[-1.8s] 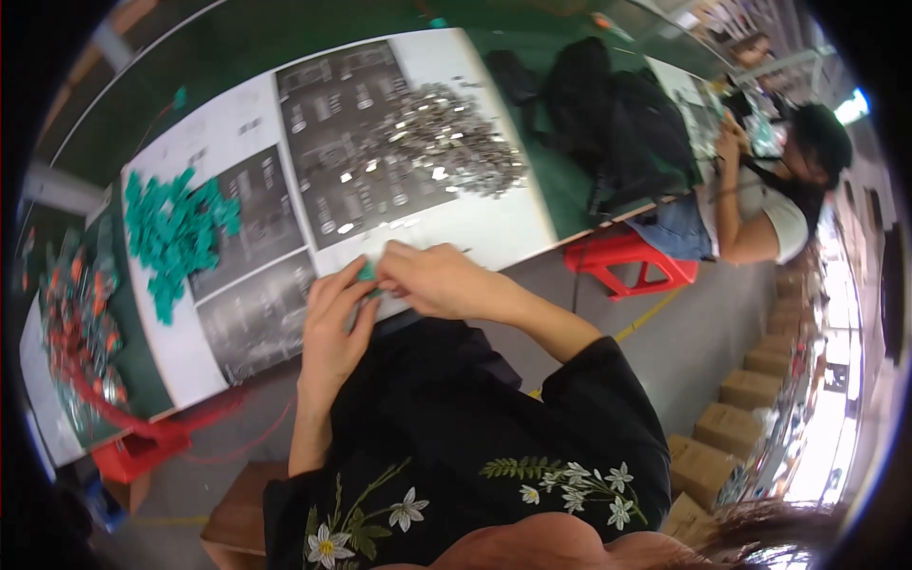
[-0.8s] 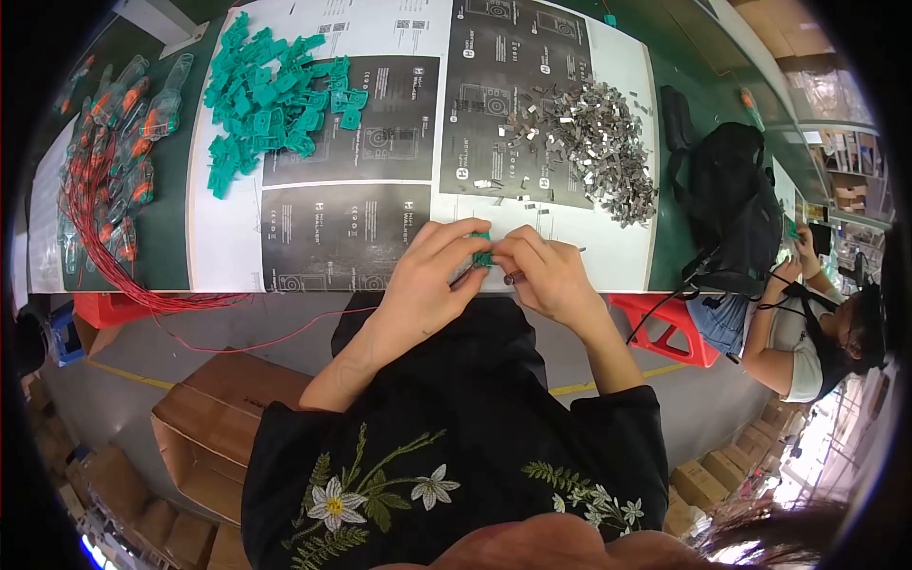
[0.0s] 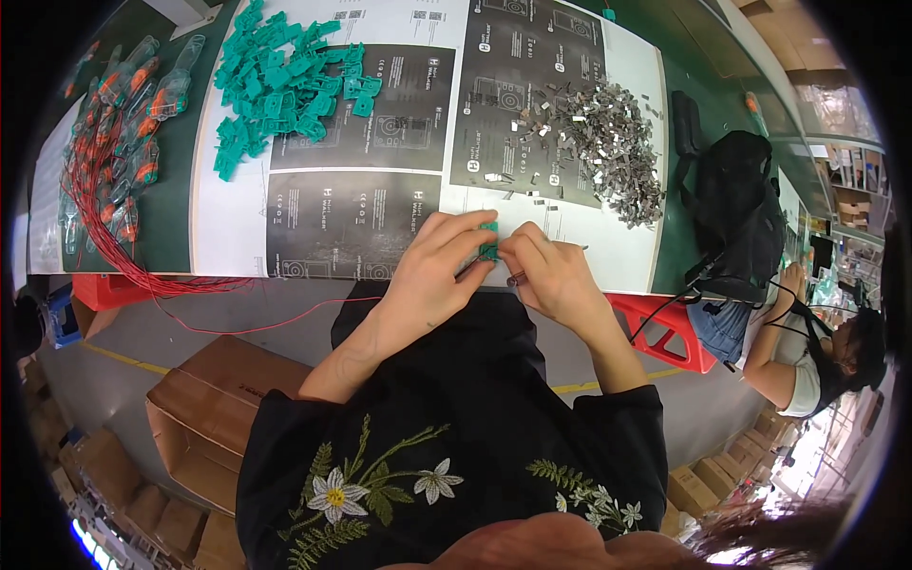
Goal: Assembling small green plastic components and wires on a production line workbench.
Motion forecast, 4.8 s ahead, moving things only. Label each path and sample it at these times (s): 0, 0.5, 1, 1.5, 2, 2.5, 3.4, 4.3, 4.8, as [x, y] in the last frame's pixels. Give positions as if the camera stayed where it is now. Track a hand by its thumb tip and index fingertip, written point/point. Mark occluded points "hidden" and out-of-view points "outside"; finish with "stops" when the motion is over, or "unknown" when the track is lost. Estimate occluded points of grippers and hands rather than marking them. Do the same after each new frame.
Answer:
green plastic housing: [487, 244] [489, 245] [489, 244] [489, 249] [491, 247] [483, 244] [492, 266] [714, 345] [788, 312]
small screwdriver: [517, 279] [529, 262] [495, 262] [509, 262] [506, 260] [584, 264] [530, 303] hidden hidden
clear bottle with orange cap: [175, 80] [175, 80] [175, 80] [175, 80] [175, 80] [175, 80] [175, 80] [175, 80] outside
thin red wire: [264, 326] [250, 325] [250, 324] [250, 331] [246, 331] [250, 334] [276, 294] [418, 322] [483, 212]
left hand: [486, 264]/[492, 239] [486, 262]/[492, 234] [470, 274]/[485, 252] [459, 279]/[478, 256] [462, 283]/[477, 260] [474, 271]/[482, 253] [472, 282]/[470, 272] [201, 104]/[167, 91] outside/[195, 29]
right hand: [508, 261]/[513, 253] [514, 253]/[526, 258] [461, 311]/[489, 331] [529, 309]/[538, 327] [582, 254]/[551, 298] [586, 212]/[574, 252] [499, 275]/[499, 273] [715, 341]/[693, 355] [780, 321]/[786, 313]

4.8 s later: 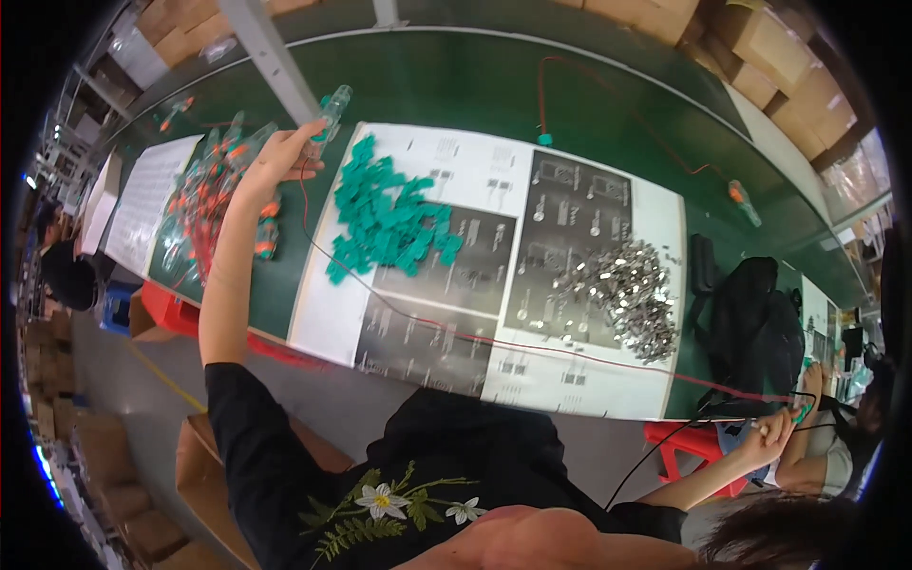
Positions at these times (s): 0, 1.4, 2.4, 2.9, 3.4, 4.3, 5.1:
green plastic housing: [801, 413] [645, 150] stops
clear bottle with orange cap: [329, 117] [255, 124] stops
clear bottle with orange cap: hidden hidden hidden hidden [266, 285] hidden [275, 260]
thin red wire: [527, 348] [526, 131] stops
thin red wire: hidden hidden hidden hidden hidden [303, 370] [395, 399]
left hand: [320, 118]/[317, 145] [261, 276]/[259, 268] [263, 273]/[255, 261] [247, 289]/[238, 274] [272, 310]/[268, 295] [280, 258]/[299, 256] [305, 281]/[301, 280]
right hand: [794, 424]/[798, 414] [624, 387]/[607, 369] [605, 463]/[599, 467] [466, 424]/[467, 432] [489, 429]/[484, 438] [313, 352]/[306, 321] [461, 454]/[461, 455]

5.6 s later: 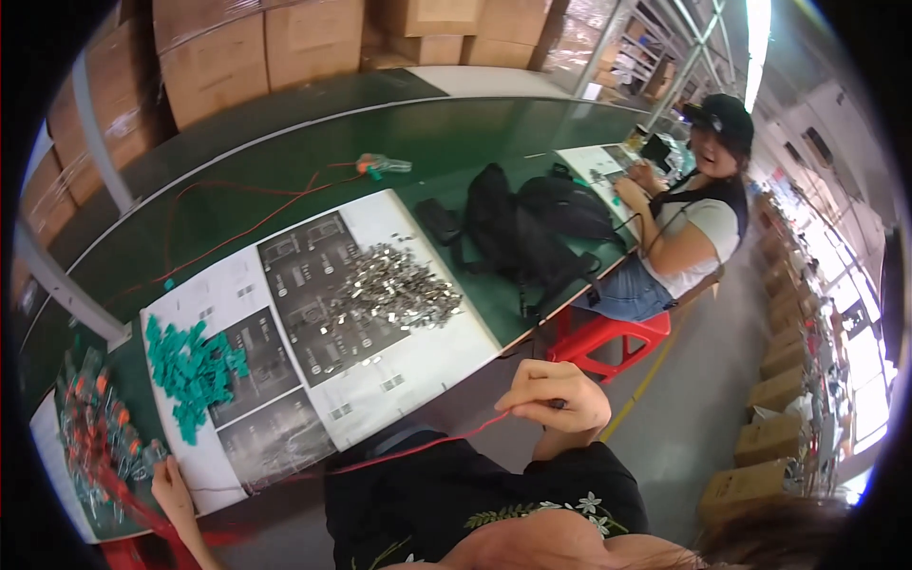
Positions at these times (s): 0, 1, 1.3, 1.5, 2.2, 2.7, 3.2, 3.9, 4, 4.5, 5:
green plastic housing: hidden hidden hidden hidden [219, 375] [219, 375] [219, 375] [219, 375] [219, 375] [317, 405] [326, 410]
small screwdriver: [553, 403] [401, 435] [381, 446] [379, 450] [383, 417] hidden hidden [417, 379] [419, 366] [405, 357] [412, 354]
thin red wire: [406, 452] [368, 442] [330, 521] [321, 529] [267, 517] [256, 524] [254, 526] [256, 525] [258, 522] [256, 508] [259, 513]
left hand: [172, 460]/[175, 470] [329, 494]/[327, 477] [354, 442]/[350, 420] [348, 436]/[346, 427] [345, 441]/[344, 438] [316, 454]/[315, 445] [304, 454]/[304, 443] [346, 446]/[339, 441] [346, 443]/[338, 438] [345, 426]/[339, 420] [348, 428]/[340, 423]
right hand: [512, 415]/[498, 408] [375, 488]/[368, 481] [354, 497]/[334, 493] [356, 501]/[337, 498] [347, 425]/[347, 419] [257, 364]/[246, 350] [293, 399]/[286, 388] [391, 380]/[385, 371] [398, 363]/[396, 354] [387, 358]/[392, 349] [395, 353]/[400, 347]

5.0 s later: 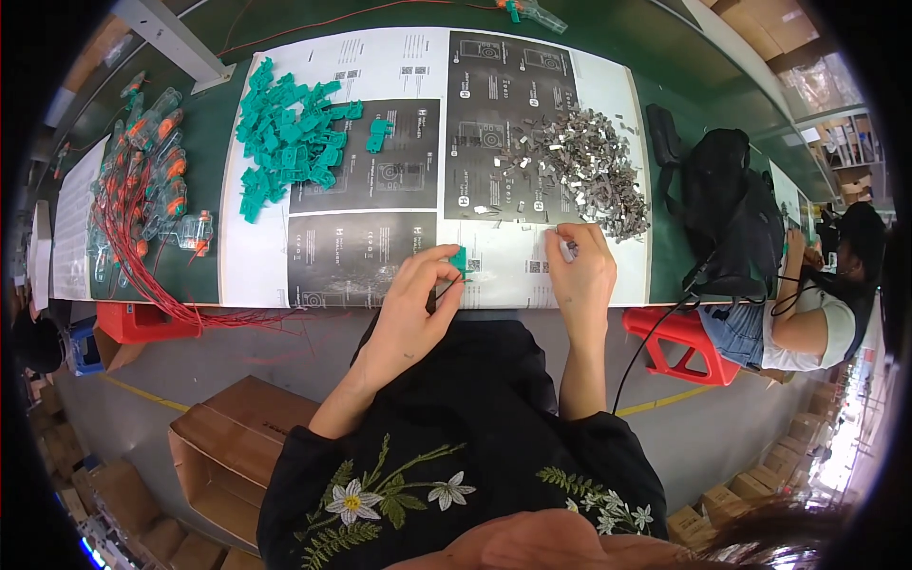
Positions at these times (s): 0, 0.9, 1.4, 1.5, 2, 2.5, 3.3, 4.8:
small screwdriver: [570, 248] [531, 335] [529, 341] [528, 341] [528, 342] [527, 344] [524, 346] hidden
small metal contact clip: [553, 229] [485, 301] [485, 305] [483, 306] [483, 307] [484, 308] [477, 320] [472, 283]
left hand: [456, 286]/[452, 276] [463, 315]/[465, 303] [466, 318]/[467, 306] [466, 318]/[466, 308] [464, 319]/[464, 309] [466, 320]/[465, 312] [468, 332]/[473, 315] [468, 291]/[467, 280]
right hand: [554, 235]/[561, 232] [487, 308]/[492, 293] [488, 309]/[493, 296] [487, 310]/[491, 299] [487, 310]/[491, 299] [488, 312]/[491, 301] [485, 331]/[483, 321] [486, 309]/[510, 318]

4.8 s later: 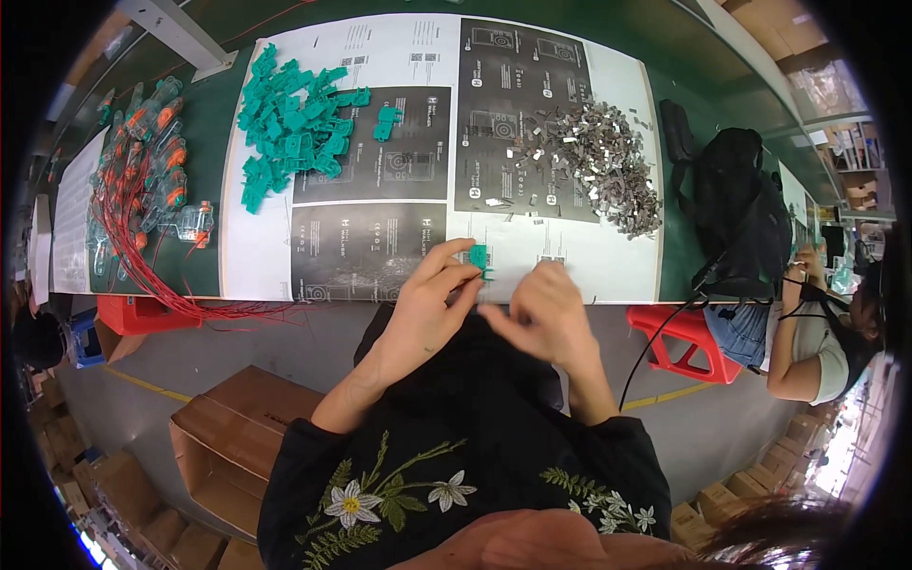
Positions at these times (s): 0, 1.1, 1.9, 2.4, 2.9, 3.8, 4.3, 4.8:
small screwdriver: hidden [492, 291] [493, 278] [573, 251] [540, 222] [529, 280] [521, 292] [517, 291]
small metal contact clip: hidden hidden [509, 214] [509, 214] [507, 205] [492, 253] [490, 262] hidden
left hand: [477, 284]/[476, 272] [480, 284]/[482, 272] [481, 284]/[486, 273] [479, 274]/[480, 265] [477, 264]/[476, 253] [480, 264]/[480, 251] stops
right hand: [496, 302]/[520, 312] [467, 348]/[496, 358] [574, 251]/[541, 300] [544, 224]/[547, 228] [519, 215]/[514, 205] [498, 256]/[505, 250] [507, 268]/[504, 259] [504, 274]/[501, 259]

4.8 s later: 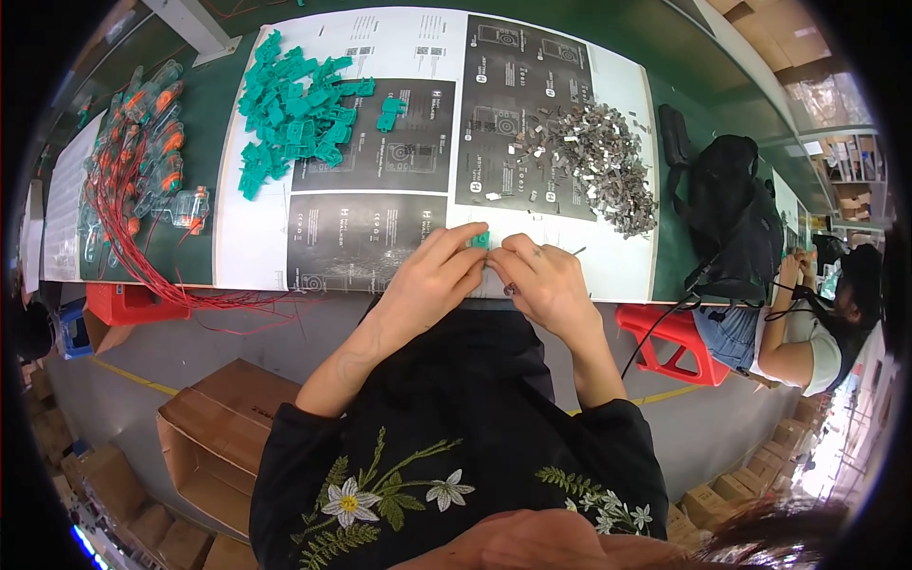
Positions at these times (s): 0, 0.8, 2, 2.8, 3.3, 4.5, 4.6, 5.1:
green plastic housing: [480, 242] [479, 252] [482, 248] [480, 250] [482, 251] [483, 267] stops
small screwdriver: [513, 288] [508, 281] [512, 285] [511, 279] [511, 281] [483, 291] [493, 273] [498, 276]
thin red wire: [278, 326] [279, 315] [274, 307] [276, 314] [278, 310] [283, 302] [283, 305] [272, 299]
left hand: [474, 264]/[483, 250] [481, 275]/[483, 253] [486, 274]/[483, 253] [485, 274]/[482, 254] [485, 275]/[483, 253] [456, 299]/[474, 274] stops
right hand: [500, 271]/[498, 256] [502, 269]/[501, 254] [507, 267]/[503, 254] [501, 264]/[504, 252] [500, 262]/[506, 251] [459, 334]/[480, 349] [476, 338]/[502, 351] [547, 286]/[538, 318]

